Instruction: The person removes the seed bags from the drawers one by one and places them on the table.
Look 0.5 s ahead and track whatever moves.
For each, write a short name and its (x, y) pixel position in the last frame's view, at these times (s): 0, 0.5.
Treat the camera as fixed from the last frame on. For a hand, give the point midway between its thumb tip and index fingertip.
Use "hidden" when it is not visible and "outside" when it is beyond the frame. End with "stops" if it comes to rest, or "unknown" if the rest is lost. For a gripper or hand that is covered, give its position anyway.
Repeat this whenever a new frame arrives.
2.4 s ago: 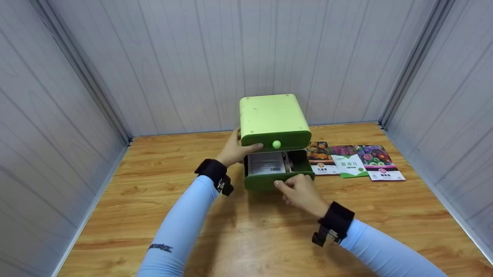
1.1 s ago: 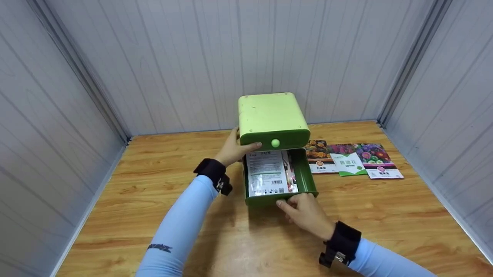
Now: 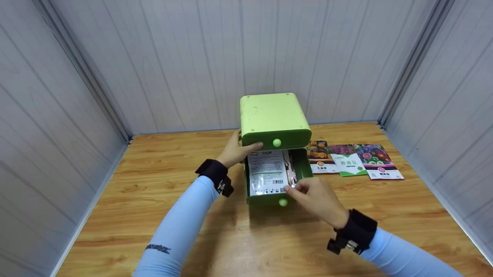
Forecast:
right hand: (286, 194) (282, 171)

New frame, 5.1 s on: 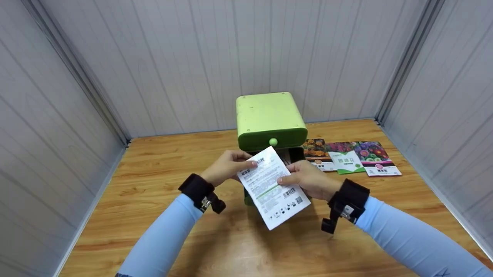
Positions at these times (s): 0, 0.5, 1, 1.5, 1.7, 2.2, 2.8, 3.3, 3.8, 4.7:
seed packet with multicolored roses and white back: (273, 188) (273, 190) (269, 178) (275, 159) (274, 161) (272, 153) (278, 144) (274, 151) (268, 155) (225, 141)
left hand: (255, 164) (259, 172) (255, 164) (258, 154) (259, 155) (249, 141) (259, 151) (264, 152) (258, 152) (215, 140)
right hand: (273, 180) (273, 181) (275, 158) (268, 172) (271, 164) (280, 155) (285, 153) (277, 153) (270, 157) (285, 142)

